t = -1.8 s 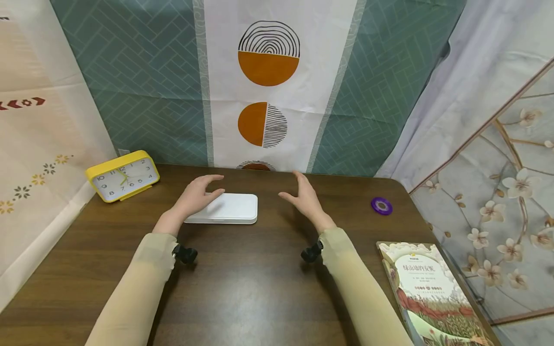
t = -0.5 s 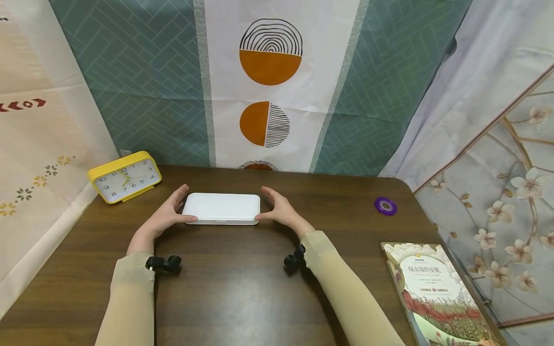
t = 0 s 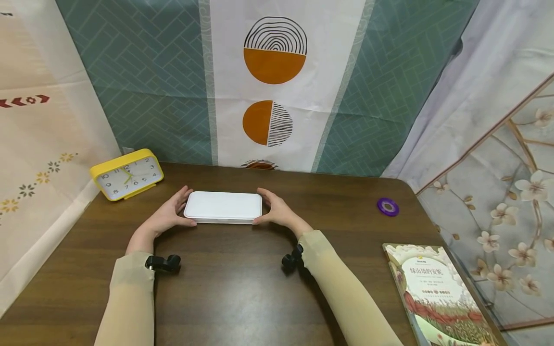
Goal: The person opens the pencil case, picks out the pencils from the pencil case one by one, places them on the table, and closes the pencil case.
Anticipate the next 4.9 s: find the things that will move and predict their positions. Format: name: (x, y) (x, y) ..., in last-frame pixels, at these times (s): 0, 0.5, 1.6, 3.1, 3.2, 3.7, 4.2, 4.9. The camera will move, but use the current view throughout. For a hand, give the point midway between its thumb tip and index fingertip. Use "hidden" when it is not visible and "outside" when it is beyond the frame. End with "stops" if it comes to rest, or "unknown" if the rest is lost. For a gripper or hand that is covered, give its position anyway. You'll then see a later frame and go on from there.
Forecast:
white pencil case: (223, 207) (224, 207) (224, 207) (223, 206) (223, 206) (224, 203) (224, 197) (226, 194)
right hand: (252, 205) (253, 207) (254, 205) (254, 201) (255, 200) (256, 188) (258, 178) (258, 178)

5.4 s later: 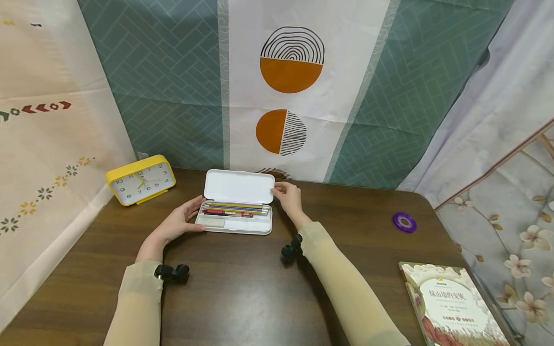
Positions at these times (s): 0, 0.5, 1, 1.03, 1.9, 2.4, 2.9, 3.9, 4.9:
right hand: (269, 187) (270, 187) (273, 184) (273, 184) (265, 191) (258, 201) (254, 207) stops

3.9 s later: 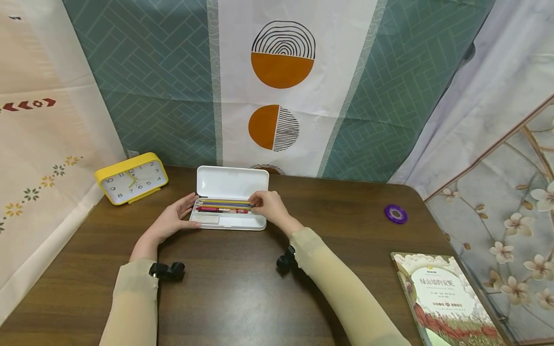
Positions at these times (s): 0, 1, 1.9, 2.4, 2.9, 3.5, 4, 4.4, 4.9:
blue-purple pencil: (231, 204) (231, 204) (231, 204) (231, 204) (232, 203) (232, 200) (237, 196) (247, 191) (282, 191)
right hand: (248, 207) (248, 207) (248, 207) (247, 207) (246, 207) (247, 204) (254, 197) (269, 194) (301, 194)

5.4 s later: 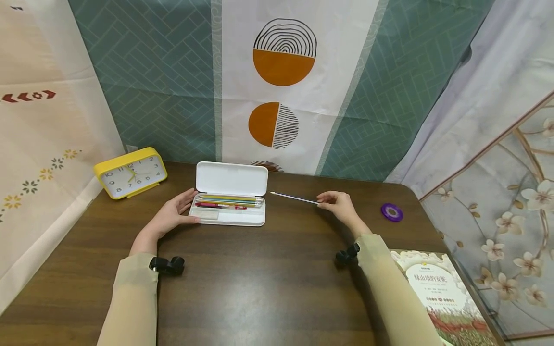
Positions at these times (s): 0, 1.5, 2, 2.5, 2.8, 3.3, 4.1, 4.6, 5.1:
right hand: (316, 201) (314, 206) (314, 205) (301, 191) (283, 187) (258, 190) (250, 199) stops

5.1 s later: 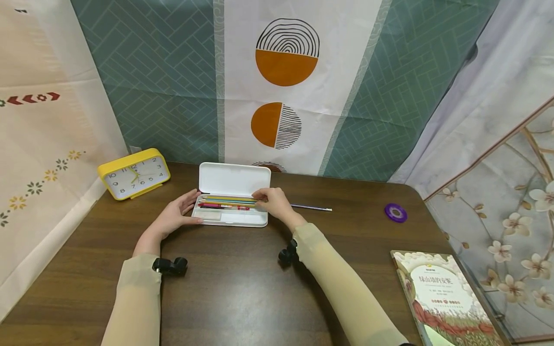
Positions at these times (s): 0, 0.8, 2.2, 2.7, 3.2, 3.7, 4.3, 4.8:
yellow pencil: (233, 199) (233, 199) (233, 199) (233, 199) (235, 196) (240, 188) (269, 188) (292, 193)
right hand: (251, 201) (251, 201) (248, 202) (248, 201) (250, 196) (262, 189) (287, 191) (307, 195)

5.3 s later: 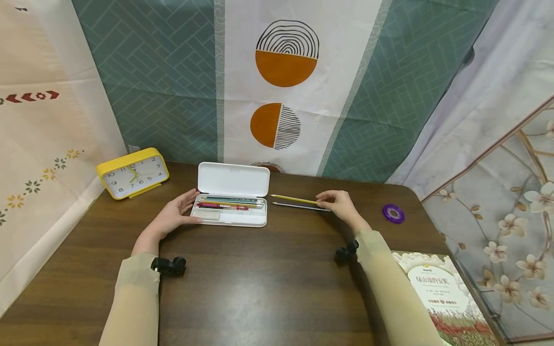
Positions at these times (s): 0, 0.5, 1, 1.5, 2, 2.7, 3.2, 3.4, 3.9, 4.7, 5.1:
yellow pencil: (300, 200) (303, 207) stops
right hand: (315, 202) (319, 207) (317, 209) (317, 213) (317, 213) (305, 197) (283, 192) (274, 191) (255, 196) (248, 205) (248, 205)

